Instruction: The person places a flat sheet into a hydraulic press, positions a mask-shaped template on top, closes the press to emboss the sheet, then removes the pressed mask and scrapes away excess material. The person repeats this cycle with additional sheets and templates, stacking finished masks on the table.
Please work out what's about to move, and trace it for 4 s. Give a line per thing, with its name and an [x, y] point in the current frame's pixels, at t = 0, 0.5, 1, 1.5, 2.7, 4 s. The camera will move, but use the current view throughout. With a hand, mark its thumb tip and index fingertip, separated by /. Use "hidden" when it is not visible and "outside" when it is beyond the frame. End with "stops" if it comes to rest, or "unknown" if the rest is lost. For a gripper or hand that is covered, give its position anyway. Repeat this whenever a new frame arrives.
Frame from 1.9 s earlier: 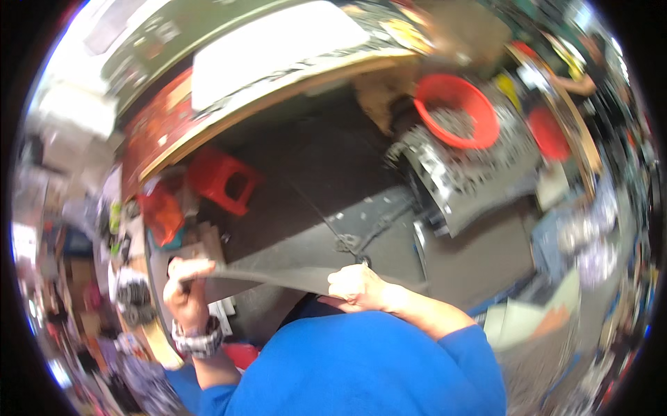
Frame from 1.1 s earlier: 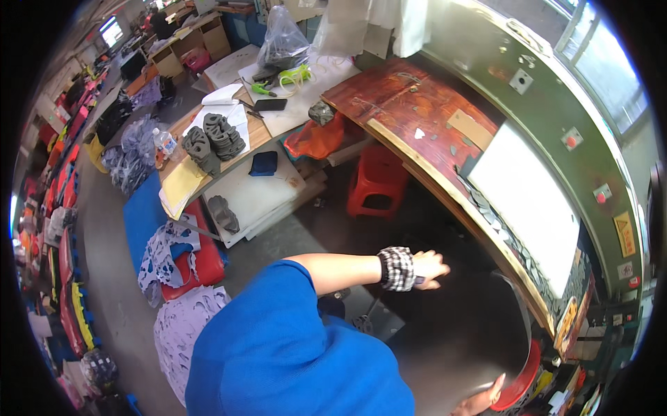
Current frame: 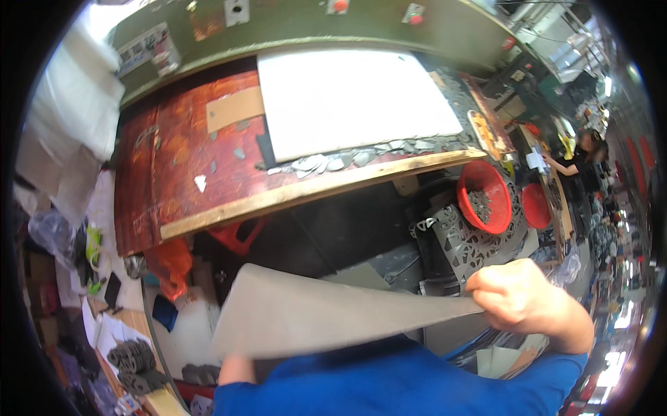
large gray sheet: [323, 312] [384, 60] [359, 117] [351, 122] [366, 106] [363, 100]
left hand: [284, 288]/[273, 280] [272, 208]/[278, 203] [237, 207]/[248, 214] [243, 215]/[249, 220] [241, 172]/[248, 178] [263, 121]/[253, 128]
right hand: [488, 309]/[489, 300] outside [406, 78]/[403, 71] [399, 74]/[395, 71] [442, 117]/[445, 115] [444, 110]/[451, 114]

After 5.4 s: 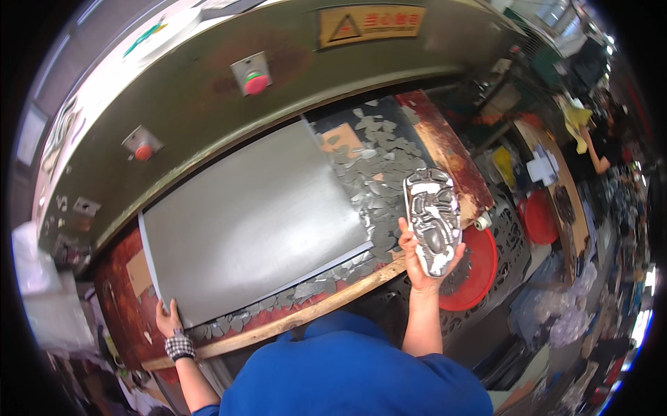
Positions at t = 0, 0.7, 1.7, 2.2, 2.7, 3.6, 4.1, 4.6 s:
large gray sheet: [255, 224] [210, 241] [230, 262] [266, 224] [245, 218] stops
yellow mask-shaped cutting die: [432, 220] [211, 252] [167, 273] stops
red wooden sliding press table: [292, 255] [292, 255] [268, 277] [285, 237] [347, 189] [310, 228] [250, 239] [219, 221]
left hand: [172, 301]/[161, 300] [177, 290]/[168, 288] [175, 295]/[170, 287] [174, 301]/[169, 295] [261, 297]/[244, 284] [259, 302]/[244, 283] [288, 260]/[269, 247] [215, 248]/[202, 239]
right hand: [466, 244]/[430, 209] [247, 273]/[241, 236] [252, 346]/[234, 336] [438, 244]/[447, 231] [517, 97]/[532, 98] [512, 104]/[525, 100] [366, 152]/[358, 144] [323, 89]/[328, 86]

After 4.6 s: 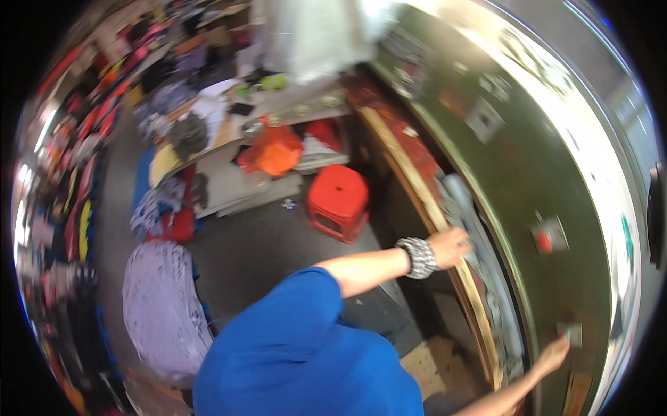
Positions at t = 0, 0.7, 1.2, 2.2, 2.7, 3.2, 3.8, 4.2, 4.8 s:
large gray sheet: [490, 265] [490, 265] [490, 265] [456, 286] [459, 290] stops
yellow mask-shaped cutting die: [462, 228] [462, 228] [462, 228] [478, 268] [465, 270] [497, 242] [497, 242] [497, 242] [480, 265]
red wooden sliding press table: [453, 239] [458, 244] [435, 251] [413, 261] [413, 261] [452, 257] [467, 257] [462, 261] [440, 258]
left hand: [458, 260]/[468, 248] [457, 249]/[460, 245] [438, 251]/[442, 245] [417, 229]/[407, 228] [407, 233]/[416, 227] [448, 201]/[453, 198] [460, 227]/[461, 225] [443, 242]/[441, 241] [434, 258]/[437, 251]
right hand: [564, 337]/[562, 336] [486, 314]/[495, 311] [489, 293]/[496, 290] [463, 292]/[484, 285] [428, 293]/[469, 285] [544, 305]/[556, 321] [542, 313]/[552, 336] [477, 320]/[480, 316] [447, 285]/[484, 284]

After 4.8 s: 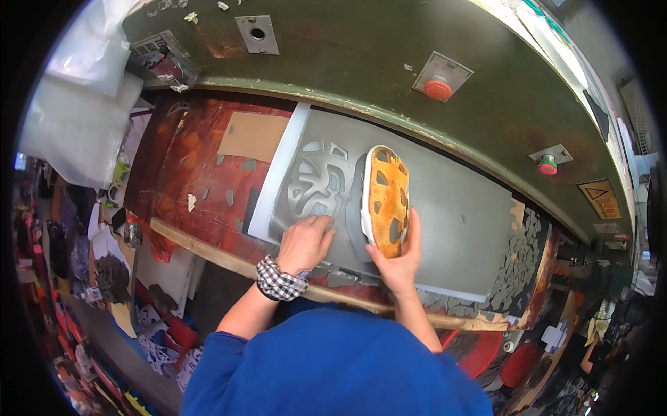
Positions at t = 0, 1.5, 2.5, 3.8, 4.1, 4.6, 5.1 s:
yellow mask-shaped cutting die: [387, 201] [422, 202] hidden [436, 230] [478, 261] [482, 347] [500, 296]
red wooden sliding press table: [339, 224] [356, 230] [376, 189] [360, 242] stops
gray perforated cut-out piece: hidden hidden hidden hidden [402, 233] [416, 222] [416, 222]
left hand: [332, 230]/[331, 219] [320, 267]/[325, 260] [339, 159]/[341, 158] [430, 218]/[422, 226] [383, 213]/[372, 218] [452, 229]/[460, 201] [438, 297]/[454, 289]
right hand: [367, 247]/[410, 210] [391, 244]/[437, 213] [491, 189]/[522, 193] [423, 272]/[459, 243] [470, 292]/[487, 271] [478, 370]/[476, 344] [469, 329]/[487, 313]

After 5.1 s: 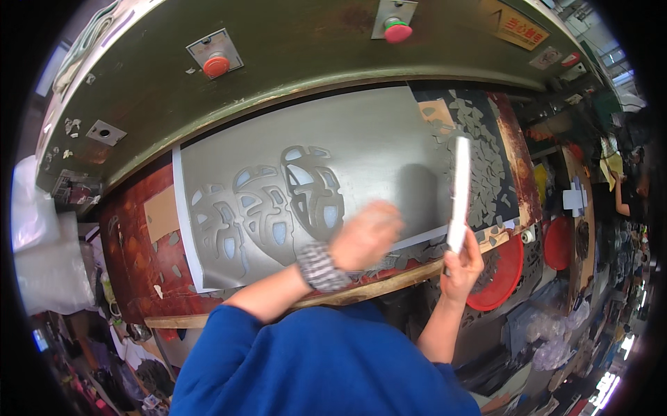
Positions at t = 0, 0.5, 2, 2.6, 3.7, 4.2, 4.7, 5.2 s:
yellow mask-shaped cutting die: [459, 198] [367, 153] [336, 109] [361, 148] [491, 239] [431, 171] [386, 132] [378, 114]
red wooden sliding press table: [318, 229] [318, 229] [346, 145] [322, 223] [322, 223] [322, 223] [322, 223] [310, 215]
gray perforated cut-out piece: hidden hidden hidden hidden [293, 259] [256, 208] stops
left hand: [391, 238]/[401, 220] [305, 204]/[298, 167] [256, 191]/[251, 189] [269, 226]/[269, 221] [277, 237]/[281, 242] [234, 219]/[226, 221] [226, 227]/[225, 227] [245, 226]/[244, 220]
right hand: [446, 252]/[460, 223] [364, 200]/[384, 160] [336, 174]/[339, 171] [352, 197]/[368, 149] [511, 262]/[490, 228] [423, 214]/[441, 181] [384, 174]/[397, 143] [375, 142]/[388, 122]

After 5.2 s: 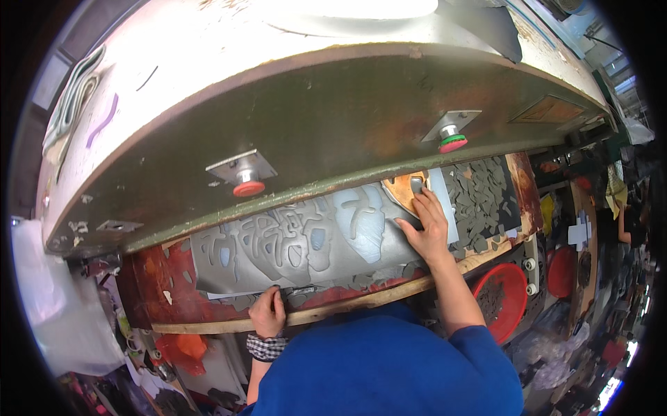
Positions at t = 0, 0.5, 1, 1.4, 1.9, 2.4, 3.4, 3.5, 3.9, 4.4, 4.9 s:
large gray sheet: [318, 234] [318, 234] [318, 234] [318, 234] [318, 234] [318, 234] [316, 234] [316, 233] [321, 240] [326, 247] [327, 249]
yellow mask-shaped cutting die: [406, 189] [404, 187] [401, 186] [399, 184] [408, 220] [482, 219] [501, 280] stops
red wooden sliding press table: [333, 270] [344, 236] [394, 202] [389, 218] [352, 277] stops
gray perforated cut-out piece: [269, 241] [269, 241] [269, 241] [269, 241] [269, 241] [269, 241] [269, 241] [269, 241] [269, 241] [269, 241] [293, 236]
gray perforated cut-out piece: hidden hidden hidden hidden hidden [451, 222] [411, 227] [411, 227] [260, 160] [295, 298] [285, 296]
left hand: [277, 294]/[276, 289] [252, 260]/[251, 254] [263, 250]/[254, 249] [280, 283]/[276, 278] [318, 326]/[317, 324] [367, 276]/[368, 256] [423, 261]/[418, 254] [425, 255]/[419, 252] [191, 169]/[225, 159] [319, 337]/[334, 329] [301, 316]/[309, 289]
right hand: [402, 218]/[417, 200] [409, 140]/[476, 123] [370, 237]/[375, 226] [375, 270]/[384, 257] [403, 261]/[429, 230] [477, 257]/[493, 233] [444, 285]/[453, 270] [439, 283]/[448, 268] [442, 275]/[450, 278] [387, 336]/[374, 333] [368, 333]/[357, 316]

